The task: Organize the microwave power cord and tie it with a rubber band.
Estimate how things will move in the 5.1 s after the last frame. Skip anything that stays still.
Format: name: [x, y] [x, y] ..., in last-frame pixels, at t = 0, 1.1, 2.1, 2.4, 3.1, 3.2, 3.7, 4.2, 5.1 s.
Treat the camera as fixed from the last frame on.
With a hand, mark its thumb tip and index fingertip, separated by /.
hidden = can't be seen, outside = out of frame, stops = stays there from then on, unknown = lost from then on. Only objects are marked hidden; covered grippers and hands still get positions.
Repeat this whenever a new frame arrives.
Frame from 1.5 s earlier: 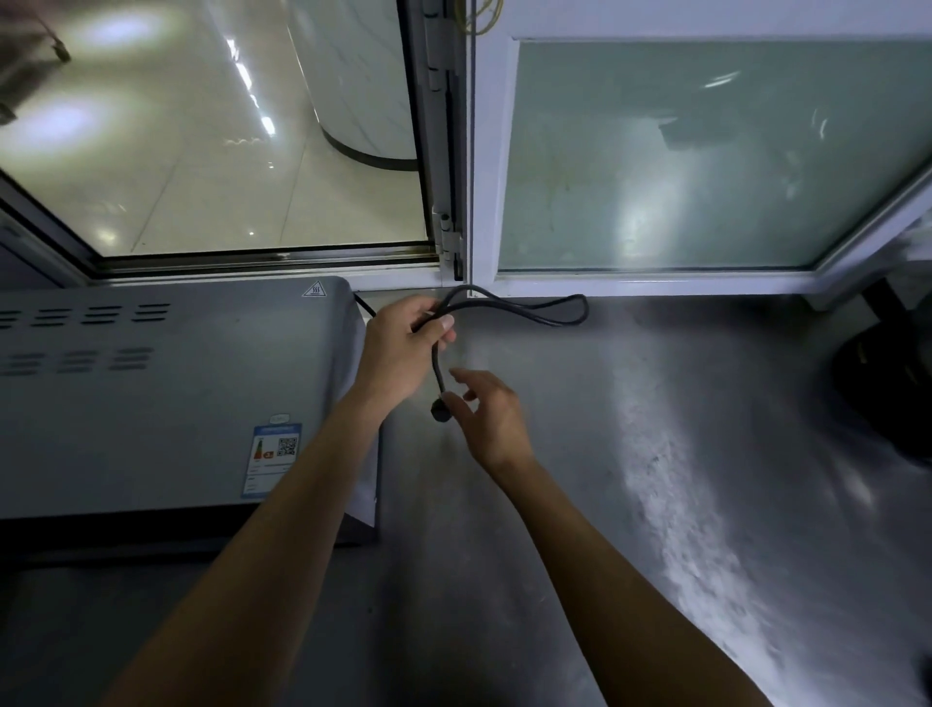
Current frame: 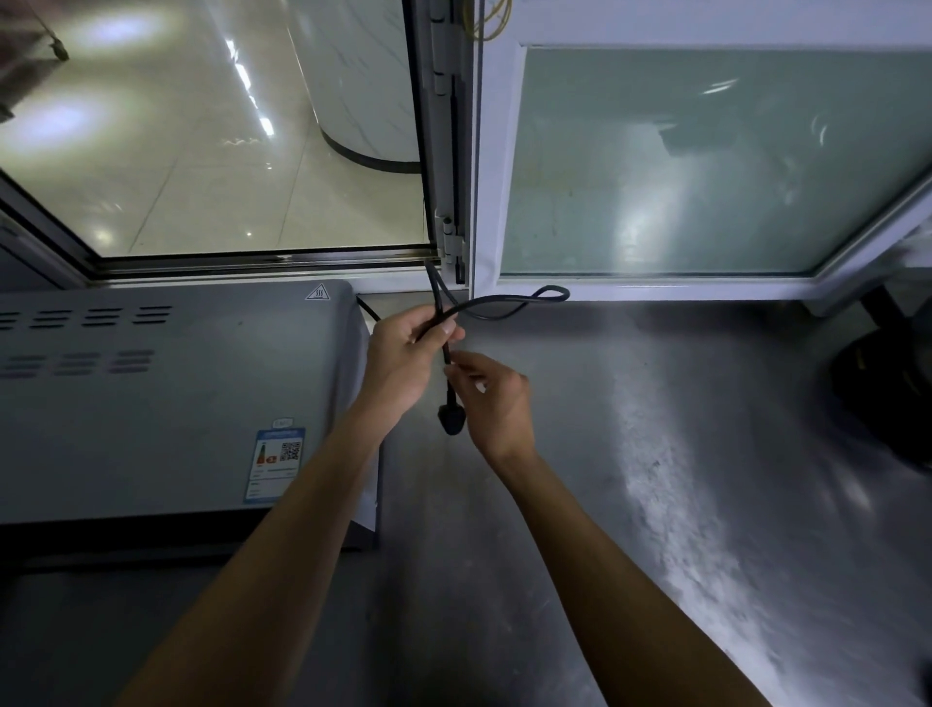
black power cord: [451, 311] [480, 364] [458, 326] [448, 312] [452, 317] [448, 316] [451, 315] [450, 311] [452, 321]
left hand: [445, 324]/[455, 320] [452, 368]/[468, 357] [483, 379]/[461, 318] [501, 388]/[444, 304] [447, 334]/[449, 324] [444, 331]/[445, 324] [448, 330]/[444, 329] [443, 332]/[446, 348] [436, 332]/[432, 361]
right hand: [454, 369]/[448, 361] [509, 380]/[518, 362] [487, 289]/[498, 305] [476, 268]/[475, 284] [483, 261]/[476, 269] [471, 280]/[467, 277] [459, 334]/[470, 323] [478, 322]/[477, 312] [515, 304]/[504, 299]

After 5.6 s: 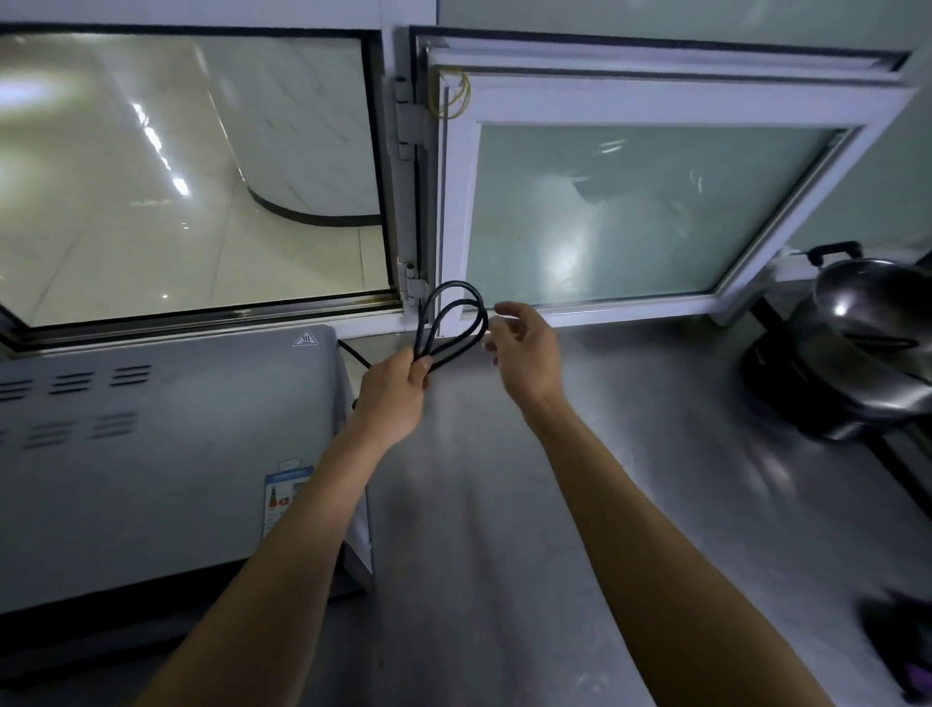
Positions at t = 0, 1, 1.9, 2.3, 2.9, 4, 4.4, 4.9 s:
black power cord: [437, 338] [436, 340] [441, 348] [442, 352] [435, 345] [405, 247] [401, 236] [409, 262]
yellow rubber band: [450, 93] [450, 93] [450, 93] [450, 93] [450, 93] [449, 84] [450, 96] [467, 143]
left hand: [423, 356]/[420, 380] [422, 357]/[427, 385] [428, 361]/[429, 388] [427, 368]/[436, 389] [425, 360]/[431, 384] [398, 271]/[415, 289] [395, 261]/[414, 280] [401, 285]/[418, 304]
right hand: [498, 319]/[492, 311] [496, 312]/[474, 305] [488, 331]/[482, 312] [486, 324]/[480, 311] [488, 312]/[486, 292] [458, 83]/[455, 98] [465, 72]/[455, 84] [473, 110]/[469, 118]

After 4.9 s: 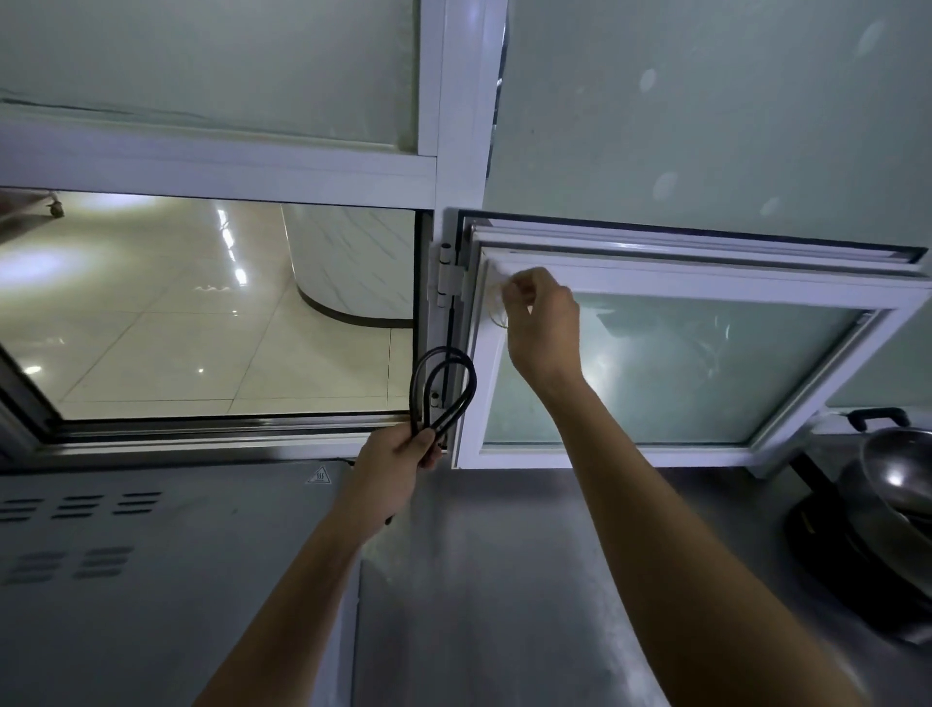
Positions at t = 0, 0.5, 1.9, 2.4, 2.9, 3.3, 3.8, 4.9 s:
black power cord: [434, 410] [460, 498] [456, 507] [456, 509] [456, 510] [462, 515] [462, 501] [446, 483]
yellow rubber band: [501, 306] [538, 484] [549, 520] [553, 513] [512, 477] [485, 485] [480, 502] [450, 506]
left hand: [424, 431]/[438, 453] [443, 512]/[428, 541] [442, 517]/[436, 542] [442, 520]/[437, 546] [441, 518]/[431, 546] [447, 524]/[434, 541] [444, 508]/[440, 532] [429, 495]/[430, 521]
right hand: [510, 283]/[505, 289] [550, 480]/[540, 489] [566, 527]/[554, 510] [550, 527]/[553, 502] [499, 489]/[517, 456] [474, 492]/[496, 472] [471, 485]/[482, 486] [494, 558]/[473, 557]

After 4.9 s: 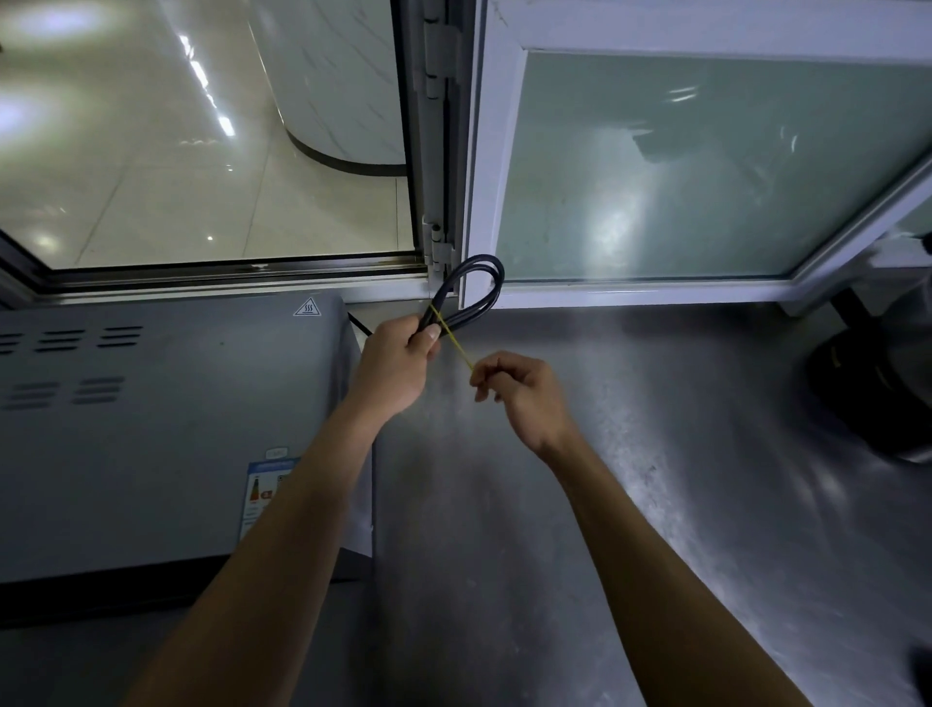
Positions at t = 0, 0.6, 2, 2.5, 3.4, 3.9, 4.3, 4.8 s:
black power cord: [446, 313] [455, 330] [477, 337] [470, 332] [474, 349] [479, 346] stops
yellow rubber band: [451, 337] [449, 343] [488, 348] [482, 349] [493, 367] [482, 366] [483, 357] [495, 356]
left hand: [428, 326]/[431, 353] [437, 358]/[438, 370] [448, 352]/[458, 341] [443, 343]/[455, 338] [442, 362]/[455, 357] [453, 355]/[452, 359] [455, 353]/[459, 356] [462, 355]/[471, 356]
right hand: [498, 386]/[476, 385] [470, 392]/[444, 382] [526, 348]/[520, 355] [485, 365]/[481, 366] [525, 361]/[513, 357] [503, 377]/[492, 370] [517, 366]/[513, 360] [549, 329]/[526, 334]

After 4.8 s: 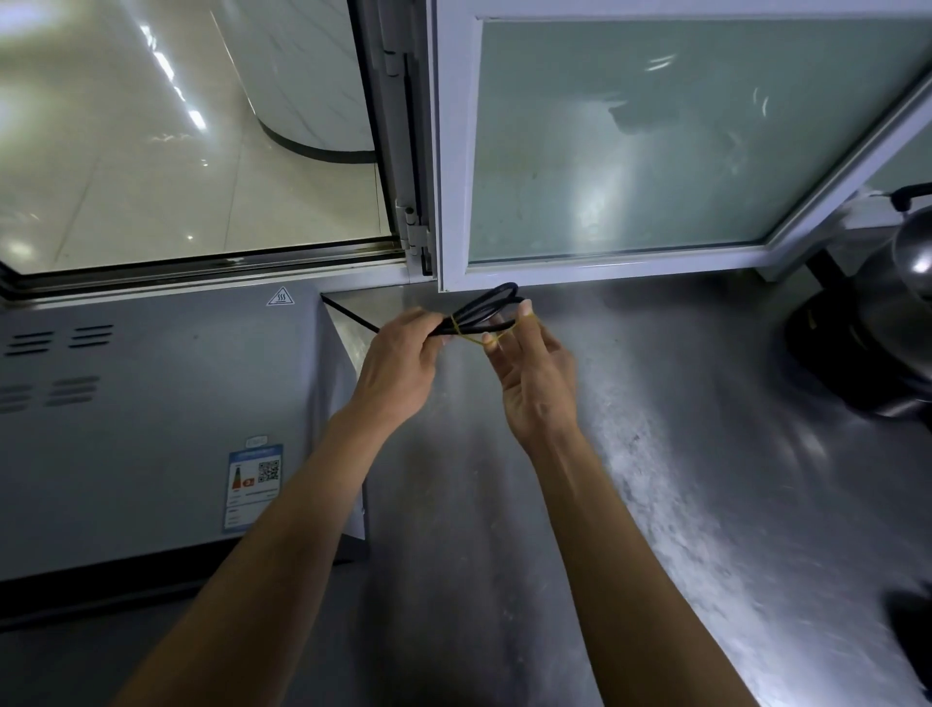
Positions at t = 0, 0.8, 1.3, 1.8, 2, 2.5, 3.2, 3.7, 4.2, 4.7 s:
black power cord: [460, 321] [472, 341] [465, 332] [454, 327] [454, 326] [458, 330] [460, 350] [429, 372] [411, 360] [400, 364]
yellow rubber band: [470, 334] [470, 344] [451, 336] [442, 331] [443, 333] [445, 339] [447, 347] [423, 372] [411, 359] [398, 360]
left hand: [439, 335]/[448, 336] [440, 347]/[452, 347] [441, 342]/[448, 349] [440, 338]/[440, 347] [450, 335]/[436, 352] [441, 331]/[433, 349] [444, 356]/[436, 333] [417, 379]/[411, 361] [406, 373]/[406, 355] [408, 378]/[402, 365]
right hand: [521, 304]/[500, 310] [505, 316]/[499, 323] [495, 285]/[487, 306] [486, 286]/[485, 292] [488, 285]/[487, 296] [494, 302]/[494, 310] [491, 366]/[493, 349] [468, 405]/[464, 391] [445, 395]/[446, 374] [451, 396]/[441, 369]

